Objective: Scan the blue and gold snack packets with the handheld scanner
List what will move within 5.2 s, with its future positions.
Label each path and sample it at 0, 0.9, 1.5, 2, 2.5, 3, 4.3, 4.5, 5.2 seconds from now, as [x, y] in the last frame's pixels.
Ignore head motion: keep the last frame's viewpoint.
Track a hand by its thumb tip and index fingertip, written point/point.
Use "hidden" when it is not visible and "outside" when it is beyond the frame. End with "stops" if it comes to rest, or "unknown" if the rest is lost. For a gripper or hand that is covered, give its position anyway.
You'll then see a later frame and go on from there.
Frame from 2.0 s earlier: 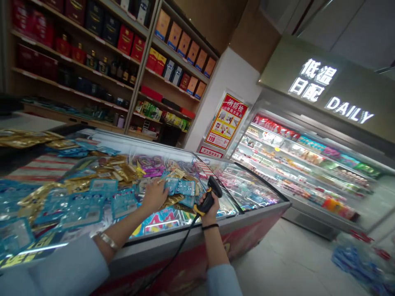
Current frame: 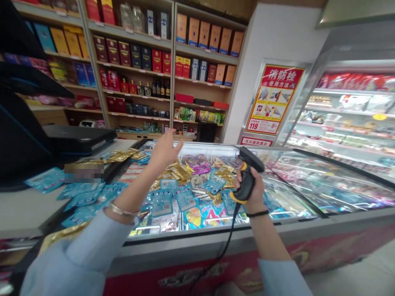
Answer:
black and yellow handheld barcode scanner: [248, 174] [176, 174] [175, 177] [175, 176] [173, 176] [172, 177] [173, 176] [174, 175] [243, 164]
blue snack packet: hidden hidden [153, 169] [145, 159] [149, 160] [149, 159] [149, 159] [150, 157] [201, 151]
left hand: [180, 142]/[174, 132] [148, 177]/[146, 178] [143, 166]/[144, 167] [146, 164]/[144, 162] [147, 165]/[146, 161] [145, 165]/[145, 161] [145, 165]/[145, 160] [146, 163]/[146, 159] [198, 159]/[199, 154]
right hand: [249, 167]/[242, 170] [171, 168]/[171, 171] [170, 170]/[170, 173] [170, 169]/[171, 172] [168, 170]/[169, 172] [166, 171]/[168, 173] [167, 171]/[168, 173] [168, 169]/[170, 172] [242, 159]/[238, 161]

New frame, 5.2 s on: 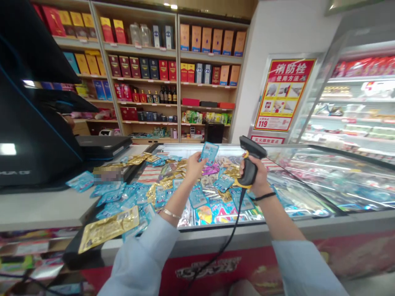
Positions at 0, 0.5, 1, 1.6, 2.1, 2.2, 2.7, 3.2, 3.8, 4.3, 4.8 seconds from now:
black and yellow handheld barcode scanner: [250, 162] [283, 186] [282, 186] [282, 181] [243, 166] [226, 166] [192, 170] [191, 174] [189, 175] stops
blue snack packet: [209, 152] [236, 172] [238, 173] [233, 176] stops
gold snack packet: hidden hidden hidden hidden hidden hidden hidden [163, 179] [158, 160] [160, 162] [161, 166]
left hand: [207, 160]/[207, 154] [234, 175]/[231, 168] [237, 176]/[233, 170] [232, 159]/[229, 161] [177, 155]/[176, 161] [168, 159]/[169, 165] [166, 165]/[165, 170] [168, 188]/[166, 181] [154, 162]/[154, 156] [153, 160]/[153, 155] [153, 166]/[153, 162]
right hand: [248, 157]/[245, 160] [281, 179]/[278, 181] [279, 180]/[276, 182] [279, 175]/[276, 176] [240, 161]/[238, 163] [224, 161]/[223, 163] [188, 163]/[189, 167] [187, 168]/[187, 170] stops

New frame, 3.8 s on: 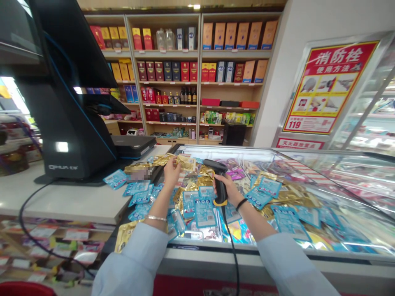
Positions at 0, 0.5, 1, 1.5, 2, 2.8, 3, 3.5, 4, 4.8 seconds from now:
black and yellow handheld barcode scanner: [219, 183] [220, 183] [220, 184] [218, 184] [233, 175] [340, 221] [340, 220] [337, 223] [338, 218] [353, 219]
gold snack packet: [185, 163] [186, 164] [187, 169] [186, 167] [195, 155] [276, 197] [283, 196] [289, 200] [289, 197] [287, 201]
left hand: [179, 163]/[179, 157] [178, 162]/[178, 156] [178, 168]/[178, 164] [178, 170]/[176, 165] [193, 161]/[191, 157] [273, 209]/[269, 192] [280, 214]/[273, 196] [286, 217]/[277, 199] [283, 210]/[274, 198] [222, 184]/[221, 176]
right hand: [214, 175]/[215, 180] [214, 176]/[214, 180] [216, 176]/[214, 178] [216, 175]/[212, 177] [232, 168]/[227, 169] [339, 208]/[328, 212] [335, 210]/[328, 215] [328, 211]/[323, 214] [335, 214]/[329, 216] [345, 210]/[334, 209]

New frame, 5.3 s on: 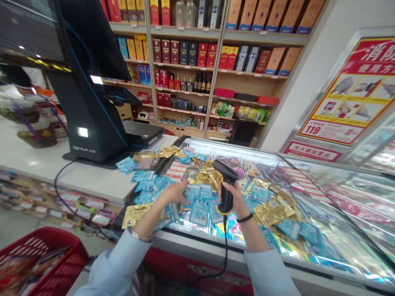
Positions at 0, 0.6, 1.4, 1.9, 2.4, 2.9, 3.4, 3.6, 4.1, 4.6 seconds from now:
black and yellow handheld barcode scanner: [226, 187] [222, 188] [222, 190] [222, 191] [223, 190] [308, 218] [329, 245] [325, 243] stops
blue snack packet: [192, 193] [193, 166] [194, 164] [194, 164] [195, 160] [223, 168] [268, 198] [275, 204] [277, 207] [278, 206]
left hand: [186, 205]/[189, 186] [191, 170]/[190, 171] [191, 169]/[190, 171] [191, 169]/[190, 171] [193, 167]/[192, 169] [219, 174]/[218, 163] [263, 197]/[264, 187] [263, 203]/[267, 196] [270, 214]/[268, 201] [274, 219]/[269, 200]
right hand: [223, 183]/[220, 181] [220, 182]/[217, 183] [218, 185]/[216, 185] [219, 185]/[216, 185] [221, 182]/[217, 183] [307, 211]/[295, 206] [329, 237]/[318, 234] [325, 235]/[316, 235] [323, 233]/[315, 235] [321, 232]/[313, 232]

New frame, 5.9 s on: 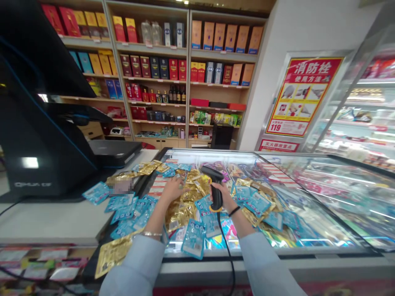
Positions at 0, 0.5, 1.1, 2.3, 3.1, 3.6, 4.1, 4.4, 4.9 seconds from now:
black and yellow handheld barcode scanner: [215, 188] [213, 191] [211, 192] [225, 192] [311, 226] [308, 225] stops
gold snack packet: [188, 189] [188, 188] [183, 180] [178, 175] [249, 186] [259, 192] [251, 187] [253, 191] [253, 191]
left hand: [187, 188]/[183, 186] [186, 192]/[182, 188] [177, 179]/[175, 175] [174, 172]/[171, 168] [242, 183]/[233, 170] [251, 196]/[245, 188] [251, 197]/[245, 188] [253, 197]/[246, 188] [251, 190]/[241, 182]
right hand: [212, 182]/[210, 182] [209, 184]/[207, 186] [207, 186]/[208, 190] [222, 186]/[215, 183] [310, 219]/[302, 216] [306, 216]/[300, 217] [305, 217]/[299, 219] [303, 216]/[299, 219] [307, 218]/[302, 219]

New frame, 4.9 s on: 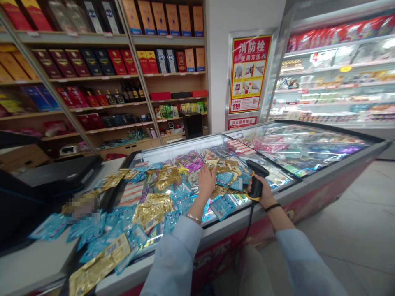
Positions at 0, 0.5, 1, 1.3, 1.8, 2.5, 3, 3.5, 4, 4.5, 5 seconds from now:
black and yellow handheld barcode scanner: [256, 179] [216, 169] [186, 180] [184, 183] [186, 182] [190, 179] [193, 176] [246, 170] [254, 172] [254, 172] [224, 165]
gold snack packet: hidden [167, 177] [167, 177] [167, 179] [158, 179] [155, 178] [157, 170] [218, 166] [220, 166] [222, 164] [212, 167]
left hand: [215, 169]/[208, 165] [154, 165]/[159, 168] [160, 181]/[157, 177] [164, 186]/[157, 184] [151, 179]/[150, 175] [142, 177]/[142, 172] [150, 175]/[147, 171] [210, 169]/[209, 160] [219, 173]/[213, 166] [220, 169]/[217, 164] [165, 170]/[164, 168]
right hand: [254, 176]/[253, 178] [212, 164]/[212, 167] [181, 175]/[182, 179] stops

